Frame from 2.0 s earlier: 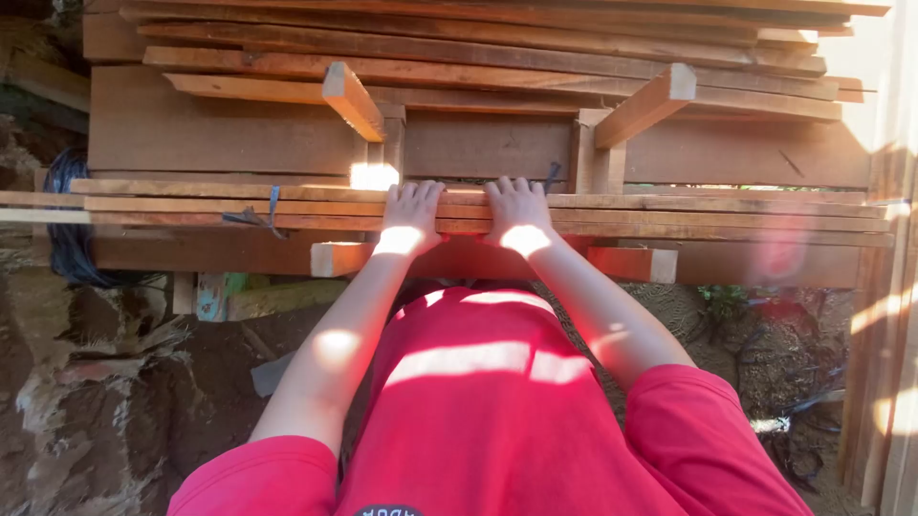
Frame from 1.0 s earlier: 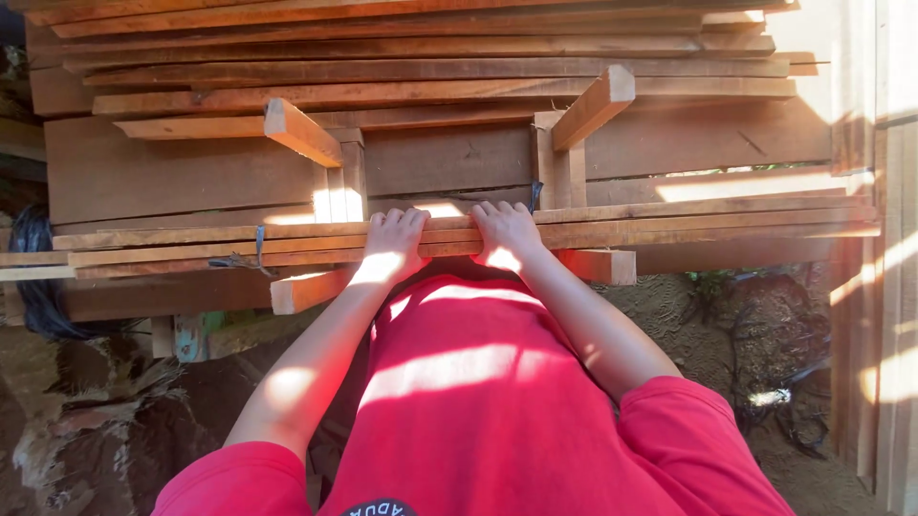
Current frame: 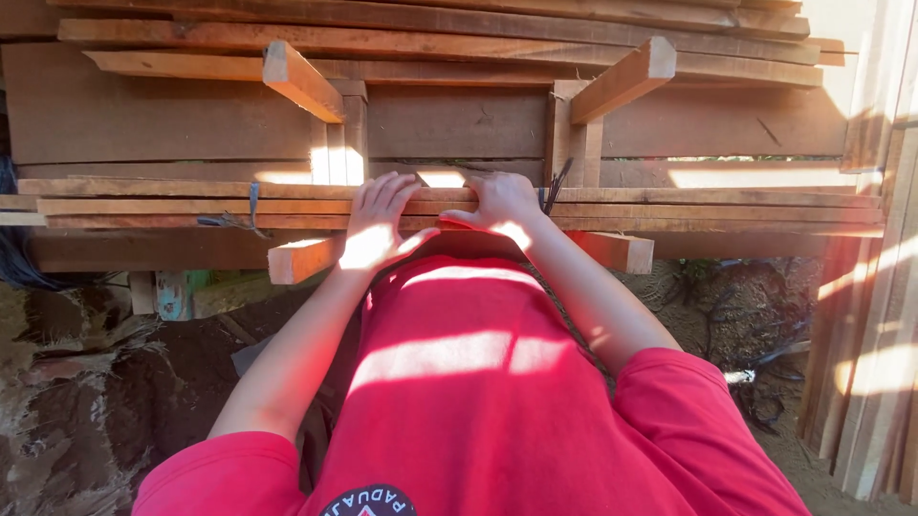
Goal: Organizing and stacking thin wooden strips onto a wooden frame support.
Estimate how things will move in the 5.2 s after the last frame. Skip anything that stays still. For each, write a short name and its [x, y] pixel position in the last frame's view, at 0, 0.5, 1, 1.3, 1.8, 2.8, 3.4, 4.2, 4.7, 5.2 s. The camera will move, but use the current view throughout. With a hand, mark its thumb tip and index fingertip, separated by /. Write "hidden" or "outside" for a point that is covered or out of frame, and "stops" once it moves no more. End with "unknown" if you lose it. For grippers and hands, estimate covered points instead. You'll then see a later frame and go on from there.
tied bundle of wooden strips: [448, 206] [443, 200] [437, 183] [439, 191] [436, 184] [442, 138] [438, 142] [435, 130] stops
left hand: [437, 231]/[421, 183] [408, 201]/[412, 220] [403, 140]/[416, 195] [412, 168]/[426, 209] [406, 157]/[426, 188] [436, 154]/[428, 165] [430, 157]/[419, 167] [393, 143]/[404, 155] [354, 129]/[371, 149] [356, 149]/[372, 155]
right hand: [450, 220]/[474, 194] [411, 151]/[451, 173] [407, 150]/[442, 148] [408, 140]/[432, 161] [435, 161]/[462, 172] [444, 121]/[469, 117] [439, 159]/[444, 81] [454, 164]/[450, 85] [461, 161]/[457, 84] [445, 125]/[469, 95]

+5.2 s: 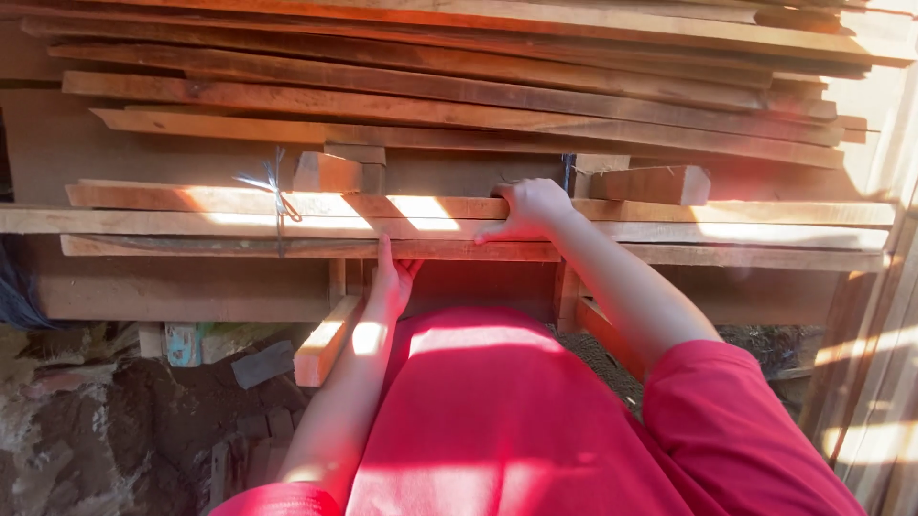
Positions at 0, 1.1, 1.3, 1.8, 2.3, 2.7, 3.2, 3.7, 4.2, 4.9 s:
tied bundle of wooden strips: [462, 228] [470, 221] [470, 224] [467, 234] [486, 324] [551, 439] [696, 512] [833, 443] [914, 364] [913, 243]
left hand: [381, 233]/[394, 230] [386, 229]/[398, 225] [389, 227]/[401, 230] [373, 223]/[386, 226] [368, 298]/[392, 270] [425, 418]/[447, 338] [633, 467]/[629, 417] [873, 419]/[810, 373] outside/[909, 298] outside/[906, 171]
right hand: [477, 244]/[499, 203] [509, 204]/[530, 200] [509, 205]/[527, 205] [511, 230]/[531, 222] [581, 392]/[605, 332] outside/[712, 490] outside outside outside/[907, 451] outside/[887, 331]

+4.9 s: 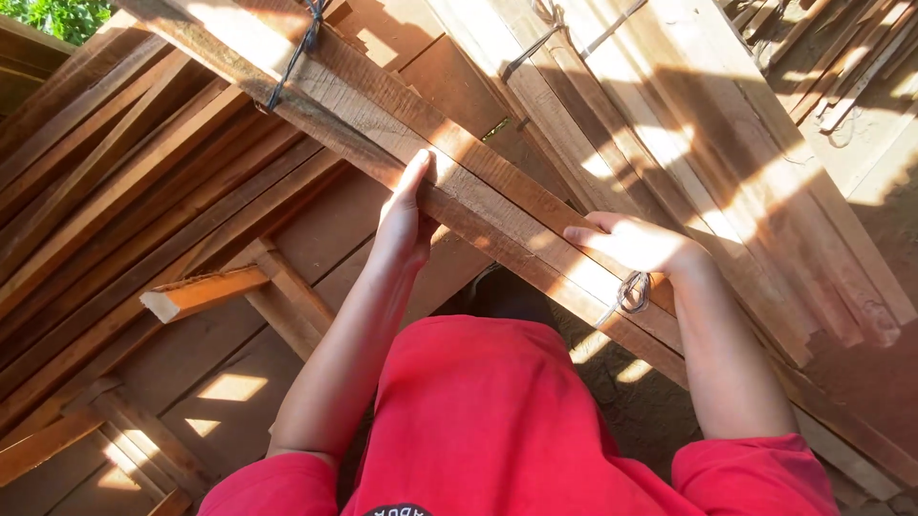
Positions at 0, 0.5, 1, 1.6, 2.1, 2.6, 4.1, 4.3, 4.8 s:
tied bundle of wooden strips: [488, 208] [500, 173] [471, 98] [453, 18] [447, 12] [435, 7] [440, 1] [440, 5] [453, 7]
left hand: [430, 149]/[427, 165] [463, 80]/[447, 118] outside/[429, 26] outside outside outside outside outside [557, 13]/outside
right hand: [578, 236]/[590, 246] [574, 170]/[583, 193] [544, 77]/[550, 114] outside/[522, 22] outside [475, 59]/outside [468, 62]/[514, 2] [478, 75]/outside [517, 55]/[557, 20]

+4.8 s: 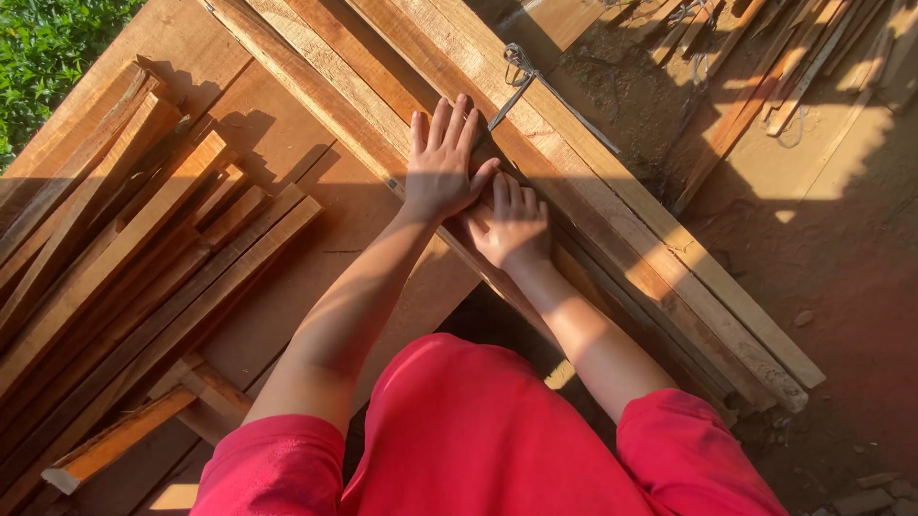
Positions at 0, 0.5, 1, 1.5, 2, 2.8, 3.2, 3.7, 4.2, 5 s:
tied bundle of wooden strips: [402, 136] [547, 1] stops
thin wooden strip with dark knots: [129, 327] [129, 327] [129, 327] [129, 327] [129, 327] [129, 327] [129, 327] [129, 327] [260, 430] [223, 480]
left hand: [498, 162]/[474, 110] [465, 215]/[435, 172] [468, 259]/[425, 222] [458, 337]/[412, 323] [328, 467]/[281, 473] outside outside [248, 473]/[241, 461] [303, 435]/[284, 414] [223, 502]/[200, 497]
right hand: [470, 209]/[500, 170] [508, 215]/[529, 177] [513, 235]/[525, 197] [497, 320]/[496, 285] [362, 430]/[349, 410] [278, 382]/[294, 360] [270, 395]/[287, 375] [274, 422]/[280, 391] [337, 381]/[308, 359] [253, 450]/[239, 411]

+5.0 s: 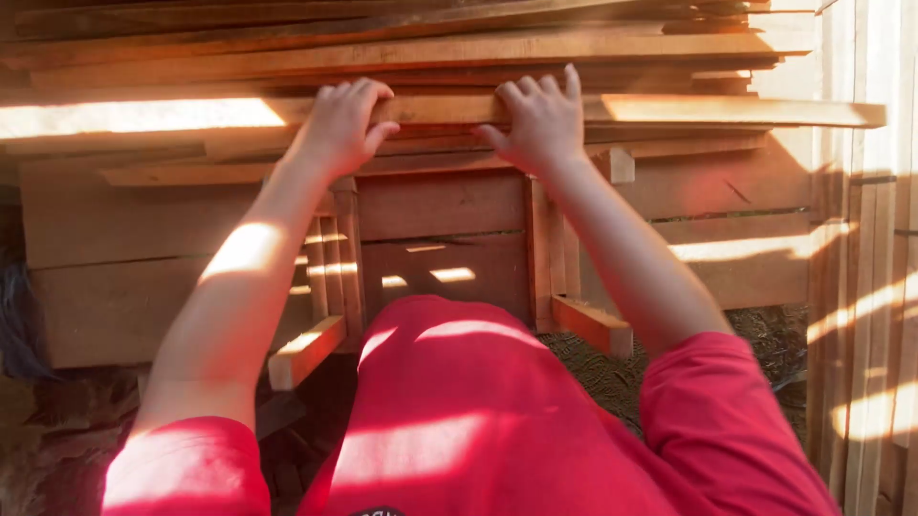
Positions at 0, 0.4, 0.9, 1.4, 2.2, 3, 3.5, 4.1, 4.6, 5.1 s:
thin wooden strip with dark knots: [438, 110] [455, 237] [456, 220] [440, 234] [445, 314] [452, 325] [450, 321] [446, 313] [446, 328] [440, 330]
left hand: [393, 124]/[385, 95] [396, 265]/[396, 240] [412, 241]/[413, 218] [412, 250]/[412, 228] [423, 329]/[416, 306] [406, 343]/[398, 319] [404, 339]/[394, 315] [399, 329]/[393, 315] [405, 349]/[395, 322] [407, 333]/[393, 326]
right hand: [474, 126]/[504, 90] [490, 253]/[503, 224] [482, 230]/[492, 222] [472, 245]/[472, 223] [459, 314]/[471, 304] [458, 324]/[472, 311] [455, 325]/[478, 316] [472, 325]/[482, 309] [462, 333]/[474, 314] [458, 337]/[478, 319]

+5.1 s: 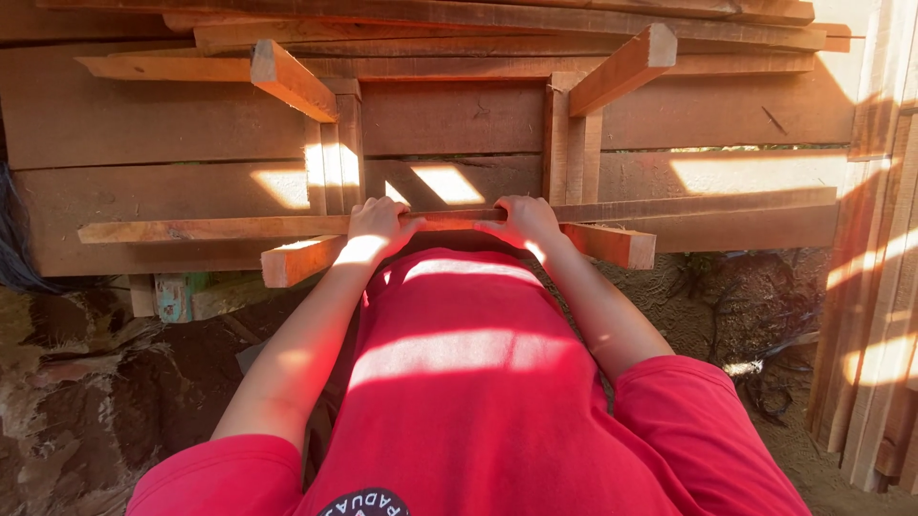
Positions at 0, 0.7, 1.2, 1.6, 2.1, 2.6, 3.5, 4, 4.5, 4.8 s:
thin light wooden strip: outside outside outside outside [469, 62] [465, 116] [459, 144] [457, 181] [463, 208] [475, 205]
left hand: [422, 221]/[406, 218] [425, 78]/[417, 76] outside outside [373, 95]/[381, 66] [395, 142]/[394, 120] [410, 158]/[402, 149] [431, 190]/[405, 165] [429, 240]/[407, 194] [433, 239]/[418, 192]
right hand: [477, 226]/[497, 213] [475, 48]/[482, 45] outside outside [551, 82]/[587, 64] [534, 137]/[535, 102] [491, 153]/[497, 127] [476, 180]/[485, 172] [478, 207]/[483, 198] [451, 215]/[468, 202]

